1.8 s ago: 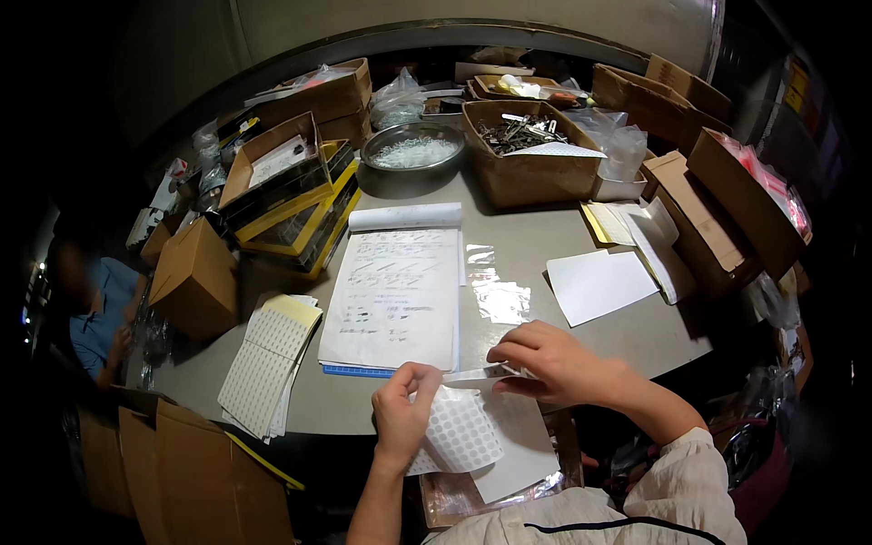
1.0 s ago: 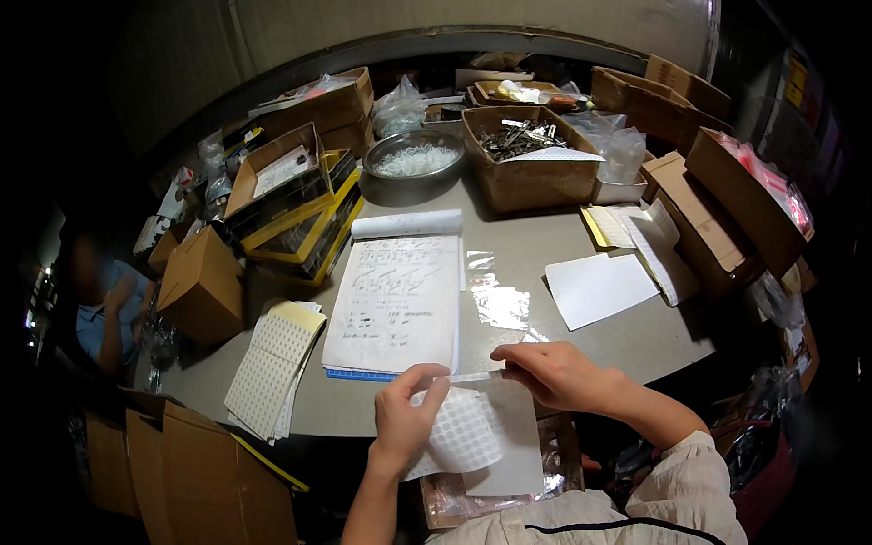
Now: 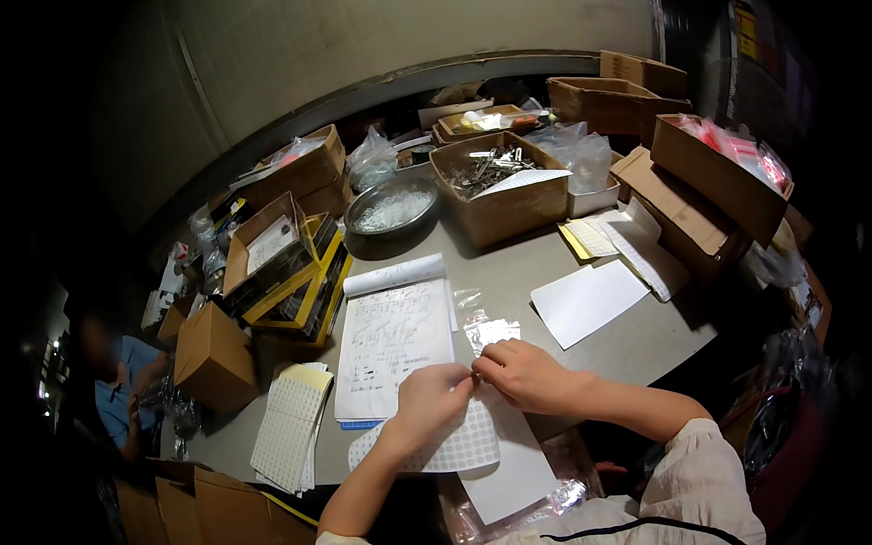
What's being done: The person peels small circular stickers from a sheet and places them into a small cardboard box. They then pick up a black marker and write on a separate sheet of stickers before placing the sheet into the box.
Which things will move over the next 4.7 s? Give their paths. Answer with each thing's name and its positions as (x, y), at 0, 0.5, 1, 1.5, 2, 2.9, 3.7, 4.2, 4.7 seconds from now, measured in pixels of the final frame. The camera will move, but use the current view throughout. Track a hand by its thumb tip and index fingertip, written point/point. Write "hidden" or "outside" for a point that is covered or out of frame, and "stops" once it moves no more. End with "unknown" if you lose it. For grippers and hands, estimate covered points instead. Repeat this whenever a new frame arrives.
sheet of round grey stickers: (450, 441) (446, 433) (453, 437) (451, 435) (456, 437) (453, 436) (454, 437) (451, 427) (443, 391)
half-used white sticker sheet: (512, 466) (503, 466) (505, 461) (500, 463) (499, 467) (496, 467) (502, 458) (505, 441) (505, 409)
bunch of small clear zip bags: (493, 331) (493, 331) (493, 331) (488, 333) (506, 317) stops
left hand: (470, 383)/(469, 381) (465, 380)/(471, 389) (470, 380)/(470, 386) (475, 377)/(478, 378) (474, 376)/(478, 377) (470, 377)/(471, 382) (472, 373)/(471, 378) (465, 363)/(464, 366) (421, 334)/(427, 331)
right hand: (491, 382)/(482, 370) (492, 388)/(480, 377) (523, 353)/(519, 347) (515, 335)/(517, 325) (496, 381)/(491, 369) (494, 341)/(495, 332) (475, 303)/(471, 294) (478, 297)/(492, 290) (509, 362)/(520, 360)

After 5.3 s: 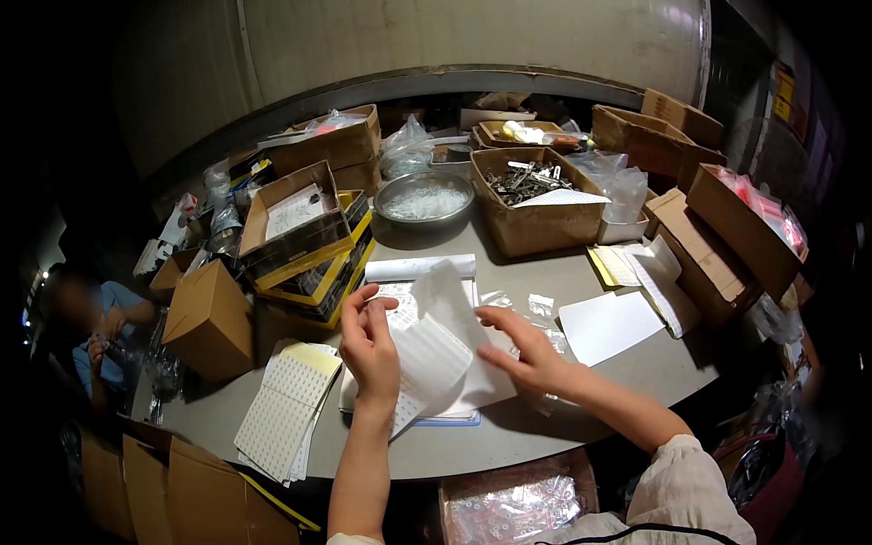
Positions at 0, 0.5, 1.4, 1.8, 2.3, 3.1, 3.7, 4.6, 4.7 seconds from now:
sheet of round grey stickers: (433, 352) (441, 381) (552, 487) (554, 464) (548, 463) (534, 451) (442, 440) (508, 467) (508, 465)
half-used white sticker sheet: (480, 381) (429, 354) stops
left hand: (375, 303)/(372, 289) (396, 315)/(401, 302) (504, 426)/(528, 418) (502, 418)/(511, 403) (505, 430)/(502, 424) (494, 420)/(479, 403) (380, 410)/(364, 384) (487, 422)/(482, 400) (488, 421)/(483, 398)
right hand: (484, 349)/(482, 309) (471, 377)/(466, 354) (563, 434)/(560, 395) (567, 412)/(549, 401) (571, 437)/(555, 431) (561, 419)/(560, 408) (545, 390)/(548, 378) (527, 426)/(522, 411) (527, 420)/(523, 405)

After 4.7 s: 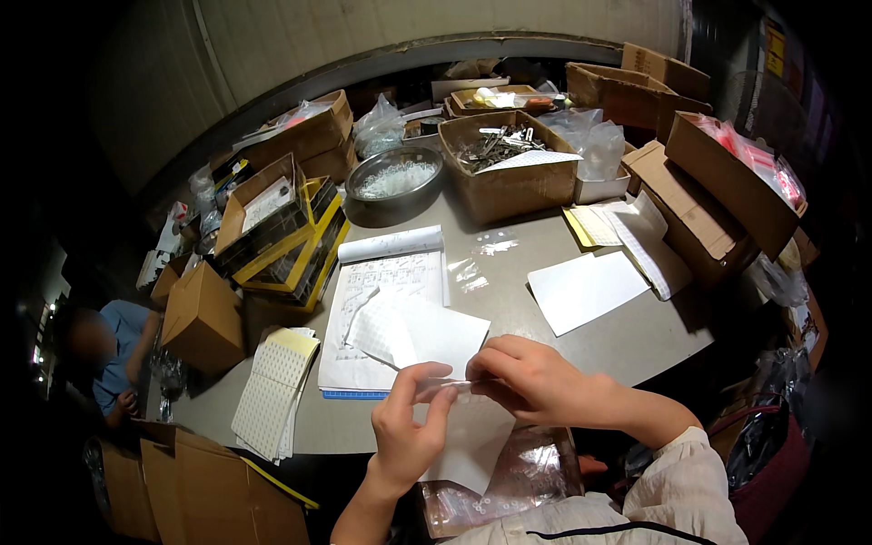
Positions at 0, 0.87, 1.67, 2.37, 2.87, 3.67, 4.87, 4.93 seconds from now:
sheet of round grey stickers: (469, 439) (469, 421) (464, 408) (471, 418) (467, 419) (495, 401) stops
bunch of small clear zip bags: hidden hidden (467, 295) (495, 303) (489, 294) (489, 294) (486, 279) (495, 280)
left hand: (448, 393)/(440, 371) (461, 351)/(461, 332) (445, 338)/(445, 323) (456, 342)/(456, 323) (461, 344)/(457, 321) (456, 341)/(454, 338) stops
right hand: (487, 392)/(480, 377) (485, 353)/(486, 338) (498, 314)/(499, 309) (499, 304)/(509, 295) (482, 345)/(483, 334) (488, 331)/(480, 321) (505, 273)/(489, 236) (511, 274)/(496, 236)

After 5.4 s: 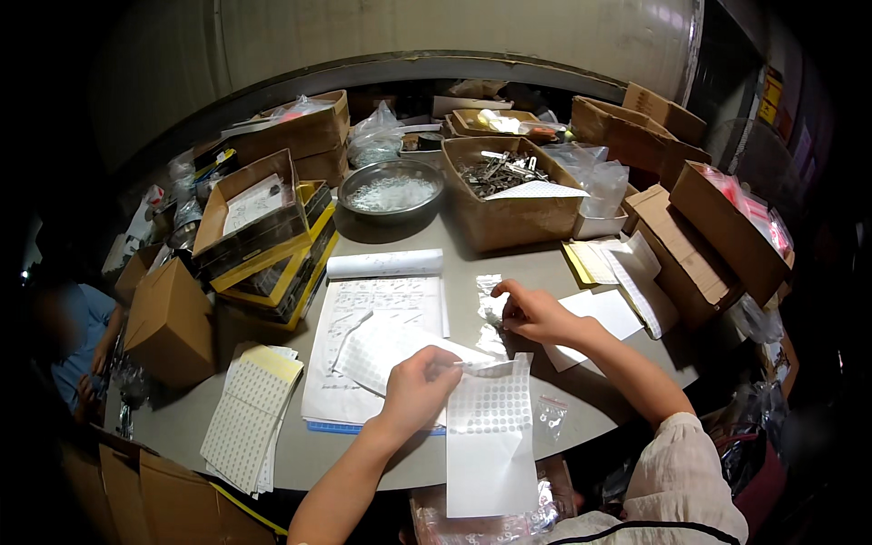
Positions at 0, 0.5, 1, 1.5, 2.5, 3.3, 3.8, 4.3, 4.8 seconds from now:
sheet of round grey stickers: (490, 435) (490, 436) (476, 444) (481, 444) (480, 435) (489, 438) (491, 445) (489, 437) (423, 367)
left hand: (455, 371)/(453, 363) (457, 367)/(457, 363) (455, 369)/(451, 370) (452, 363)/(448, 369) (452, 360)/(450, 363) (451, 358)/(452, 366) (460, 366)/(458, 374) (452, 358)/(453, 366) (364, 318)/(387, 310)
right hand: (504, 326)/(496, 297) (511, 312)/(511, 278) (479, 367)/(480, 351) (478, 369)/(478, 360) (469, 351)/(472, 337) (480, 352)/(477, 343) (508, 321)/(514, 314) (503, 307)/(496, 291) (507, 321)/(490, 302)

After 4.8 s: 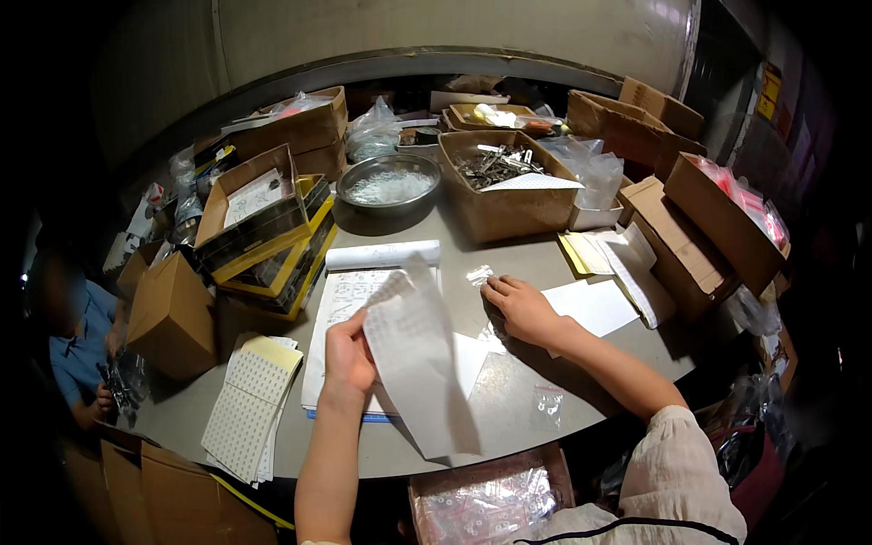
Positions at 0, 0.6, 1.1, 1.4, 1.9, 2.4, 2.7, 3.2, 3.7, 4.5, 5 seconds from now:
sheet of round grey stickers: (420, 357) (359, 320) (376, 328) (424, 341) (449, 332) (482, 326) (477, 317) (453, 327) (463, 346) (473, 361) (478, 376)
bunch of small clear zip bags: (485, 302) (481, 341) (488, 458) hidden hidden hidden hidden hidden hidden hidden hidden
left hand: (362, 309)/(384, 301) (297, 307)/(312, 293) (308, 304)/(324, 292) (346, 301)/(360, 299) (362, 299)/(379, 303) (377, 311)/(386, 316) (403, 325)/(401, 320) (448, 346)/(443, 323) (453, 355)/(447, 340) (458, 369)/(454, 355) (463, 380)/(460, 363)
right hand: (503, 312)/(486, 293) (489, 358)/(481, 323) (501, 496)/(476, 467) (518, 370)/(499, 381) (492, 326)/(488, 324) (524, 309)/(501, 306) (516, 307)/(498, 299) (509, 316)/(500, 272) (502, 319)/(493, 285) (506, 307)/(500, 285) (513, 293)/(506, 284)

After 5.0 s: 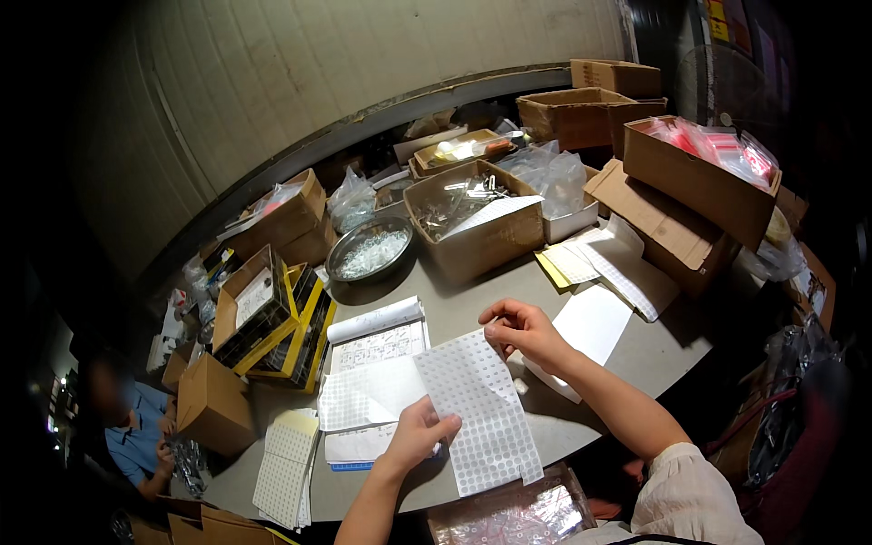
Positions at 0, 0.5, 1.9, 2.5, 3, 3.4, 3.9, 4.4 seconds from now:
sheet of round grey stickers: (478, 411) (490, 358) (479, 328) stops
larger clear plastic bag: (511, 519) (511, 519) (528, 525) (517, 519) (518, 521) (518, 525) (503, 533) (507, 532)
left hand: (460, 419)/(459, 403) (460, 416)/(464, 401) outside/(529, 514) (547, 533)/(547, 526) (549, 537)/(547, 529) (534, 542)/(538, 526) (465, 536)/(486, 521) (494, 538)/(509, 522)
right hand: (487, 330)/(483, 322) (525, 280)/(521, 278) (594, 495)/(577, 491) (587, 506)/(573, 502) (586, 540)/(588, 524) (589, 541)/(587, 535) (549, 518)/(531, 506) (543, 521)/(527, 512)

